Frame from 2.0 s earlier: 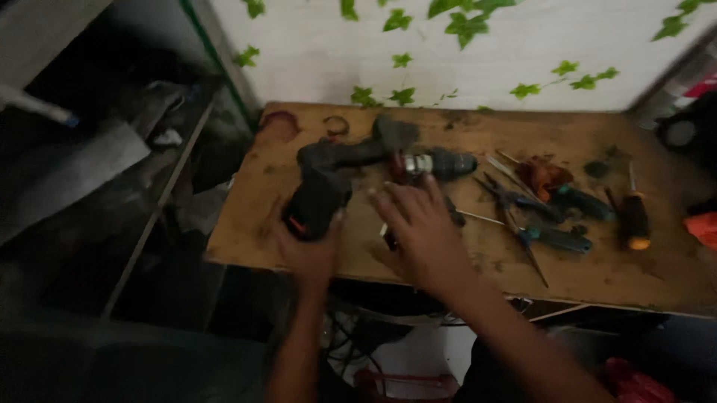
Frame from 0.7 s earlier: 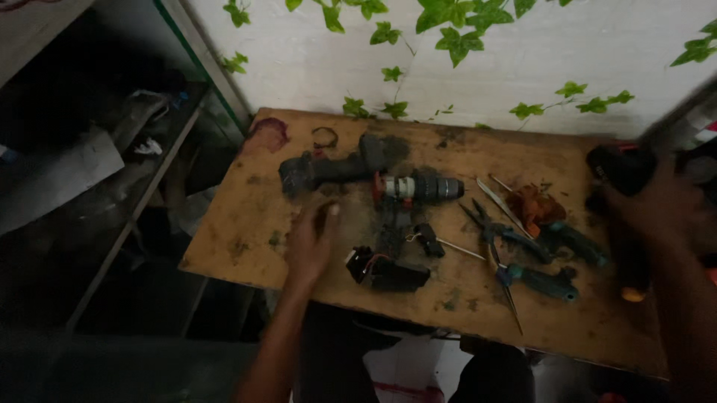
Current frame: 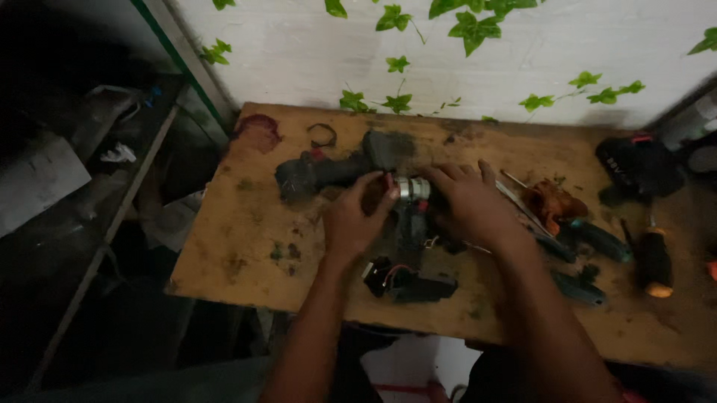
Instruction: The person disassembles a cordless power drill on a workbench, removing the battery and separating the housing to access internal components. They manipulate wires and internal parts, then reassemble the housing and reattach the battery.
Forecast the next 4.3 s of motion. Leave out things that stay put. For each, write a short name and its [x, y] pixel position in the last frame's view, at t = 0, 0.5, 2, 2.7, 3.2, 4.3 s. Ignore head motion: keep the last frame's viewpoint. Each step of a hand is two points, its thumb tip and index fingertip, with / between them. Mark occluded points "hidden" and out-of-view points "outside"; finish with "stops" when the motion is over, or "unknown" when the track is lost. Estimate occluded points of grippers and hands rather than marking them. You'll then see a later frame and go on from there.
opened cordless drill with chuck: [411, 201] [411, 200] [426, 185] [396, 188] [391, 186] [367, 179]
small black wired control module: [378, 275] [368, 279] [366, 270] [348, 280] [351, 269] [362, 283]
left hand: [399, 191]/[381, 175] [401, 191]/[381, 171] [421, 157]/[404, 131] [394, 185]/[374, 156] [387, 171]/[358, 160] [351, 169]/[329, 142]
right hand: [436, 216]/[417, 172] [428, 228]/[422, 178] [424, 198]/[434, 154] [474, 167]/[465, 132] [515, 162]/[487, 144] [415, 287]/[425, 260]

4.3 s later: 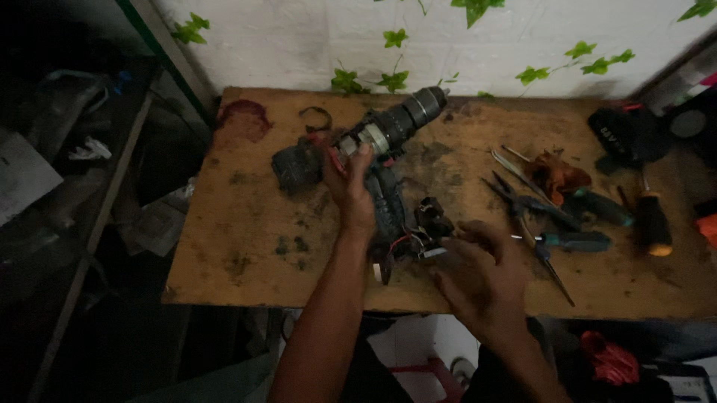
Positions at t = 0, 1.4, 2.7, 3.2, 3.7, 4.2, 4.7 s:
small black wired control module: [381, 270] [387, 276] [464, 185] [457, 175] [455, 159] [444, 146] [450, 170]
left hand: [361, 150]/[331, 123] [370, 155]/[335, 133] [376, 131]/[329, 123] [376, 128]/[338, 119] [372, 136]/[348, 126] [375, 146]/[358, 158] [378, 144]/[367, 139]
right hand: [437, 269]/[447, 240] [440, 271]/[445, 261] [478, 198]/[471, 181] [470, 181]/[468, 163] [467, 166]/[447, 154] [448, 157]/[428, 140] [468, 146]/[429, 171]

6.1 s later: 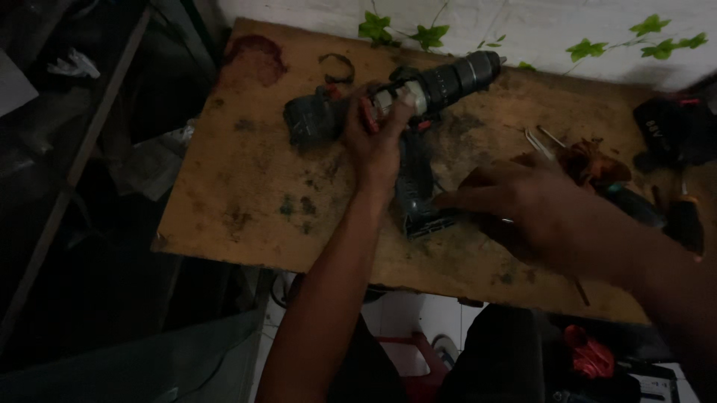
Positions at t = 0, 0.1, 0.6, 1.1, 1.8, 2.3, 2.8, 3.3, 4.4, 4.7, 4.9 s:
opened cordless drill with chuck: [412, 129] [412, 126] [414, 129] [415, 129] [414, 128] [405, 139] [394, 198] [391, 213] [371, 194] stops
small black wired control module: hidden hidden hidden hidden hidden [417, 240] [459, 259] [451, 254] [428, 249] stops
left hand: [405, 102]/[375, 79] [410, 97]/[392, 82] [409, 98]/[390, 85] [410, 99]/[391, 86] [409, 98]/[388, 83] [399, 96]/[348, 92] [393, 173]/[335, 174] [393, 218]/[335, 194] [441, 265]/[456, 236] [438, 266]/[451, 243] [438, 262]/[452, 243]
right hand: [487, 223]/[433, 206] [495, 227]/[426, 208] [471, 233]/[424, 218] [450, 218]/[447, 219] [459, 237]/[436, 225] [445, 237]/[474, 203] [480, 239]/[517, 190] [480, 235]/[513, 187] [485, 279]/[495, 225] stops

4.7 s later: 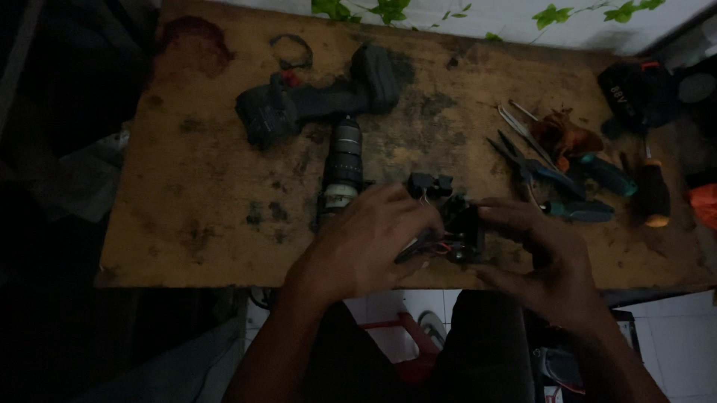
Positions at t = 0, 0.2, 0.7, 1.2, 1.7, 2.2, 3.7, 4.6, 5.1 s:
opened cordless drill with chuck: [344, 190] [342, 190] [343, 191] [343, 192] [344, 193] [349, 190] [445, 181] [441, 183] [416, 184]
left hand: [426, 262]/[438, 237] [426, 259]/[438, 236] [420, 259]/[439, 235] [415, 257]/[441, 228] [431, 237]/[436, 222] [430, 244]/[432, 233] [496, 251]/[500, 219] [505, 256]/[508, 218] [494, 248]/[498, 210]
right hand: [472, 271]/[480, 210] [472, 267]/[479, 207] [473, 272]/[477, 213] [472, 267]/[478, 216] [478, 262]/[482, 213] [492, 251]/[478, 217] [484, 277]/[488, 259] [485, 268]/[489, 253] [485, 270]/[490, 249]

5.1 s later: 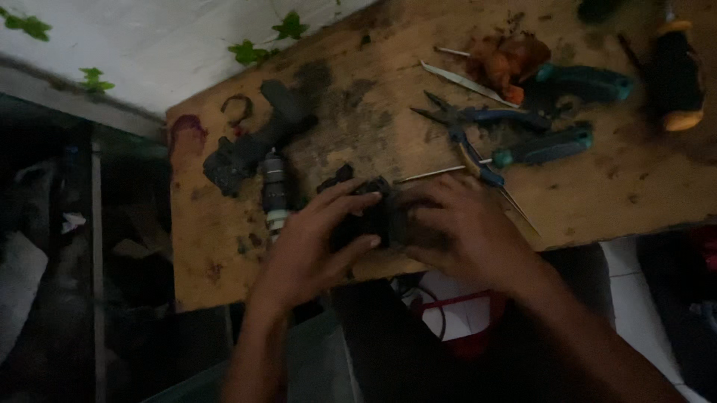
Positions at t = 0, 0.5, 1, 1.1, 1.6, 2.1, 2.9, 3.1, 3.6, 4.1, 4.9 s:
opened cordless drill with chuck: [277, 208] [287, 231] [292, 230] [288, 228] [267, 228] [283, 223] [281, 219] [273, 224] [280, 219] [285, 220] [286, 221]
small black wired control module: hidden [337, 258] [337, 258] [337, 258] [329, 268] [342, 261] [398, 231] [385, 232] [387, 232] [392, 227] [394, 225]
left hand: [375, 239]/[378, 198] [269, 211]/[251, 189] [271, 197]/[253, 187] [259, 194]/[246, 186] [251, 209]/[234, 189] [274, 211]/[239, 190] [280, 217]/[230, 180] [296, 247]/[233, 188] [298, 237]/[225, 185] [274, 224]/[220, 179] [273, 222]/[221, 181]
right hand: [410, 253]/[410, 231] [394, 263]/[393, 214] [370, 257]/[349, 170] [365, 261]/[340, 179] [346, 248]/[308, 155] [393, 238]/[350, 146] [401, 242]/[391, 221] [388, 237]/[380, 223] [389, 231]/[383, 217] [401, 231]/[392, 214] [416, 222]/[386, 216]

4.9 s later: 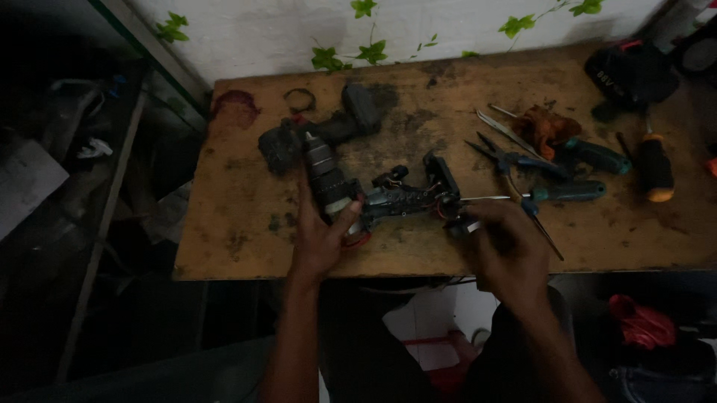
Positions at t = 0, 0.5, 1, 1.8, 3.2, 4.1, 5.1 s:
opened cordless drill with chuck: [362, 201] [362, 199] [363, 199] [368, 192] [364, 189] [364, 188] [398, 175]
small black wired control module: [463, 224] [460, 218] [472, 191] [467, 180] [461, 183] [463, 182] hidden
left hand: [356, 197]/[306, 151] [358, 203]/[321, 161] [357, 202]/[319, 156] [382, 182]/[342, 157] [451, 211]/[456, 169] [456, 209]/[446, 190] [468, 217]/[475, 191]
right hand: [485, 224]/[468, 212] [456, 234]/[471, 198] [481, 212]/[483, 173] [477, 195]/[470, 173] [470, 195]/[458, 174] [470, 194]/[462, 171] [458, 235]/[473, 176]

